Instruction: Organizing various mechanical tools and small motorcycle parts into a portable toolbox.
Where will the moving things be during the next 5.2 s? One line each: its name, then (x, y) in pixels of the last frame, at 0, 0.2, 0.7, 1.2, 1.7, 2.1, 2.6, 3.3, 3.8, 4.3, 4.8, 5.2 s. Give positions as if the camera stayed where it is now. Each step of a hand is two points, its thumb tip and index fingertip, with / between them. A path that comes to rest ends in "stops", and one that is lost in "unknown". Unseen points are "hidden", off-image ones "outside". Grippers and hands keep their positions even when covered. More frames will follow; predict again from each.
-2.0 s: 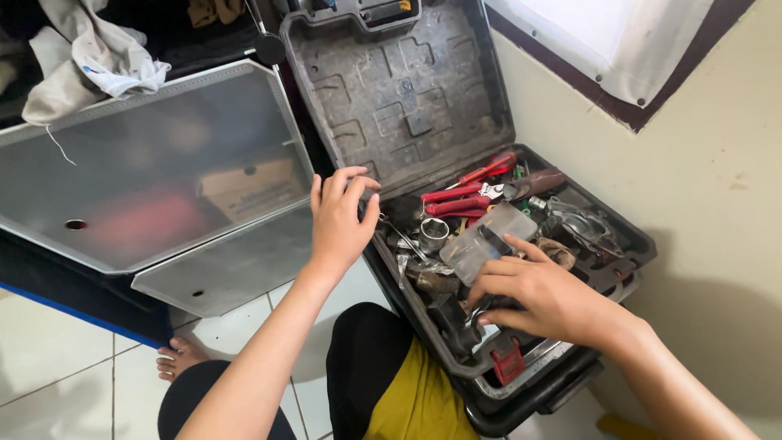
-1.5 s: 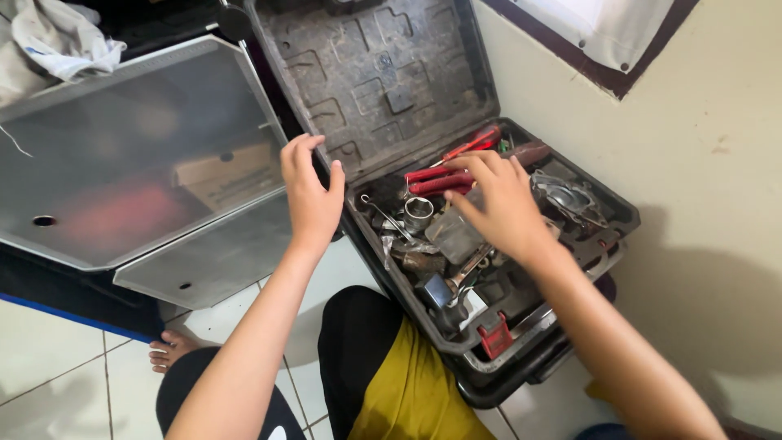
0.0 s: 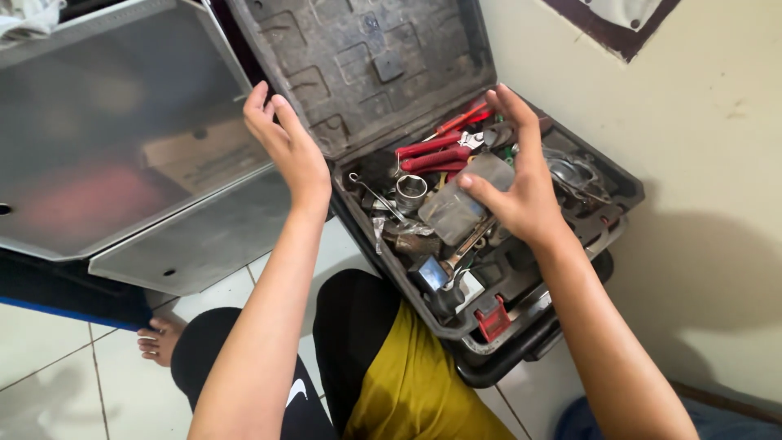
crumpled white tissue: hidden hidden hidden hidden hidden hidden hidden (294, 436) (294, 436) (308, 422) (185, 345) (55, 314)
left hand: (276, 101)/(263, 86) (277, 102)/(263, 83) (303, 101)/(289, 69) (289, 100)/(262, 68) (300, 101)/(265, 71) (349, 139)/(346, 127) (365, 188)/(360, 182) (244, 208)/(238, 198) (142, 357)/(139, 350) (200, 350)/(185, 342) (178, 316)/(163, 311) (140, 244)/(131, 235)
right hand: (456, 181)/(505, 88) (455, 179)/(501, 88) (461, 167)/(491, 92) (456, 172)/(479, 92) (605, 92)/(509, 76) (591, 85)/(553, 57) (385, 239)/(371, 219) (250, 249)/(192, 183) (161, 340)/(140, 310) (322, 415)/(317, 415) (223, 314)/(218, 318) (165, 238)/(157, 229)

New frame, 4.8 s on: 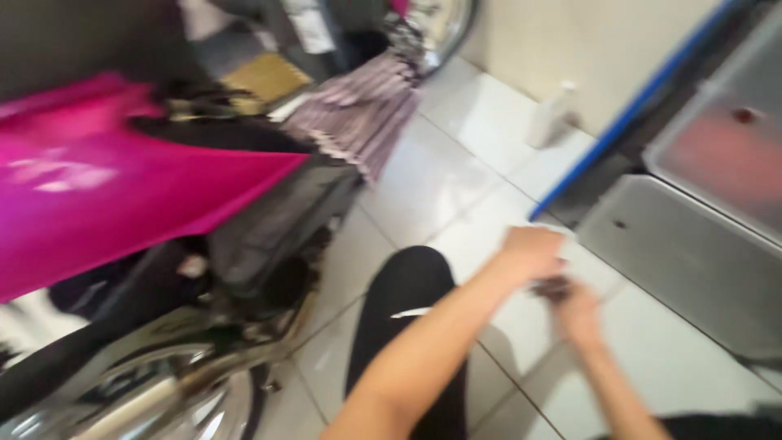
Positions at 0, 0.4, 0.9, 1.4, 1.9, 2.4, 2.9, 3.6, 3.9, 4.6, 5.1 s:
crumpled white tissue: (550, 288) (667, 233) outside outside outside outside outside outside outside hidden outside
left hand: (565, 268)/(557, 250) (675, 229)/(671, 214) (761, 236)/(757, 235) outside outside outside outside outside outside outside outside
right hand: (551, 291)/(544, 286) (674, 240)/(672, 226) outside outside outside outside outside outside outside outside outside

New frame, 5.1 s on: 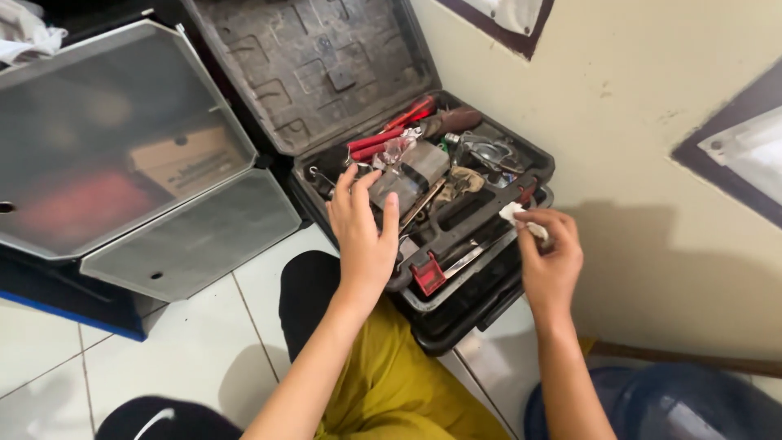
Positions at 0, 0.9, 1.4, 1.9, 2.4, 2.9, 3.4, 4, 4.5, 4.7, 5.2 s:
crumpled white tissue: (519, 219) (477, 228) (528, 187) (512, 206) (543, 156) (541, 136) (560, 146) (542, 162) (526, 151) (539, 133) (444, 97)
brown-handled tool: (452, 121) (452, 121) (452, 121) (452, 121) (452, 121) (452, 121) (452, 121) (452, 121) (452, 121) (452, 121) (421, 108)
left hand: (393, 198)/(377, 175) (412, 211)/(387, 184) (409, 208)/(386, 184) (412, 212)/(391, 188) (409, 213)/(389, 188) (410, 215)/(389, 189) (410, 215)/(389, 190) (408, 213)/(387, 188) (406, 213)/(387, 190) (407, 213)/(388, 191) (399, 212)/(379, 189)
right hand: (522, 222)/(523, 217) (477, 242)/(472, 225) (529, 183)/(531, 181) (501, 211)/(504, 200) (543, 150)/(558, 146) (545, 141)/(556, 129) (560, 153)/(578, 138) (547, 163)/(554, 159) (505, 154)/(519, 144) (520, 128)/(527, 119) (432, 119)/(435, 100)

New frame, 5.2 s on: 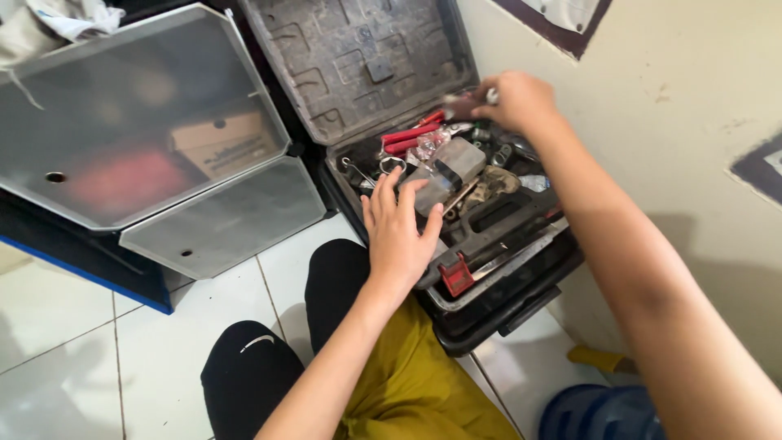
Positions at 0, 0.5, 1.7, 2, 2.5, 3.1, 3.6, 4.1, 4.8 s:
dark grey plastic toolbox: (418, 137) (418, 137) (418, 137) (418, 137) (418, 137) (418, 137) (418, 137) (425, 125) (426, 112)
crumpled white tissue: (491, 95) (494, 86) (442, 80) (421, 113) (445, 119) (533, 154) (491, 217) (481, 176) (519, 145)
red-handled pliers: (412, 138) (412, 138) (401, 99) (393, 120) (398, 160) (373, 157) stops
brown-handled tool: (467, 105) (472, 98) hidden hidden hidden (487, 103) stops
dirty beige rag: (492, 185) (492, 185) (492, 185) (492, 185) (492, 185) (461, 166) (453, 165) stops
left hand: (439, 209)/(421, 185) (350, 184)/(342, 177) (413, 167)/(385, 152) (408, 151)/(394, 147) (383, 177)/(367, 166) (435, 204)/(419, 182) (402, 213)/(391, 192) (287, 74)/(270, 71) (281, 25)/(253, 7)
right hand: (476, 118)/(481, 98) (468, 105)/(474, 82) (417, 114)/(408, 85) (416, 134)/(393, 98) (421, 146)/(411, 117) (494, 163)/(495, 152) (464, 227)/(462, 202) (461, 168)/(463, 151) (497, 131)/(499, 117)

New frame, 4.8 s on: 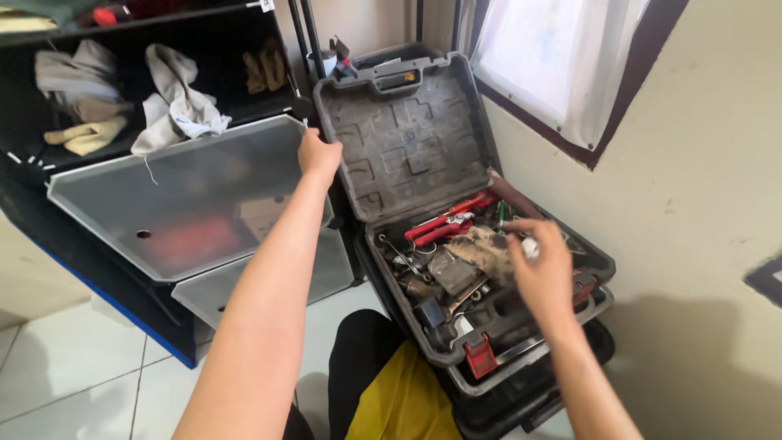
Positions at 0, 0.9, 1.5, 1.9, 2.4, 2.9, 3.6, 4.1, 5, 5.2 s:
dark grey plastic toolbox: (446, 214) (453, 218) (474, 218) (495, 255) (500, 272) (473, 267) (479, 269) (480, 274) (480, 267) (479, 266)
crumpled white tissue: (529, 248) (451, 204) (547, 232) (592, 316) (567, 336) (554, 340) (534, 345) (536, 346) (539, 346) (568, 334)
brown-handled tool: (513, 198) (419, 208) hidden hidden hidden hidden hidden hidden hidden hidden
left hand: (336, 143)/(316, 130) (343, 146)/(326, 125) (367, 198)/(354, 179) (387, 274)/(388, 260) (385, 309)/(385, 294) (470, 324)/(466, 301) (474, 333)/(471, 307) (420, 271)/(419, 260) (405, 284)/(368, 275) (405, 282)/(367, 273)
right hand: (510, 236)/(511, 224) (438, 213)/(428, 195) (565, 191)/(526, 191) (619, 272)/(563, 265) (569, 302)/(552, 322) (531, 329)/(536, 307) (508, 337)/(512, 317) (503, 341)/(507, 313) (507, 343)/(509, 317) (576, 303)/(559, 293)

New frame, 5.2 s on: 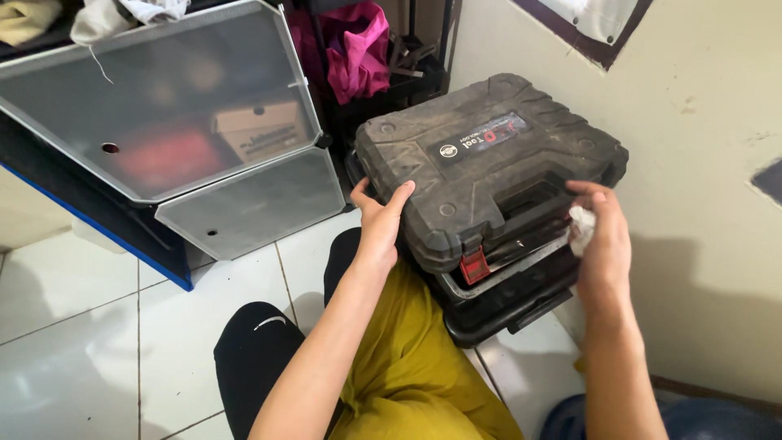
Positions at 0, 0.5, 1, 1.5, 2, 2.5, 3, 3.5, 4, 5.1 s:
dark grey plastic toolbox: (489, 165) (507, 167) stops
crumpled white tissue: (580, 229) (505, 157) (466, 37) (481, 46) (514, 176) (512, 176) (513, 173) (496, 166) (594, 245) (508, 318)
left hand: (410, 184)/(368, 179) (470, 159)/(451, 137) (458, 39)/(460, 28) (451, 43)/(431, 6) (464, 138)/(438, 110) (467, 169)/(436, 135) (463, 169)/(434, 137) (460, 172)/(433, 141) (466, 165)/(434, 134) (505, 219)/(474, 159)
right hand: (593, 195)/(574, 187) (511, 141)/(518, 127) (477, 50)/(478, 29) (480, 55)/(489, 35) (518, 169)/(523, 149) (516, 191)/(508, 170) (510, 184)/(502, 174) (516, 149)/(509, 135) (600, 227)/(585, 220) (494, 279)/(487, 271)

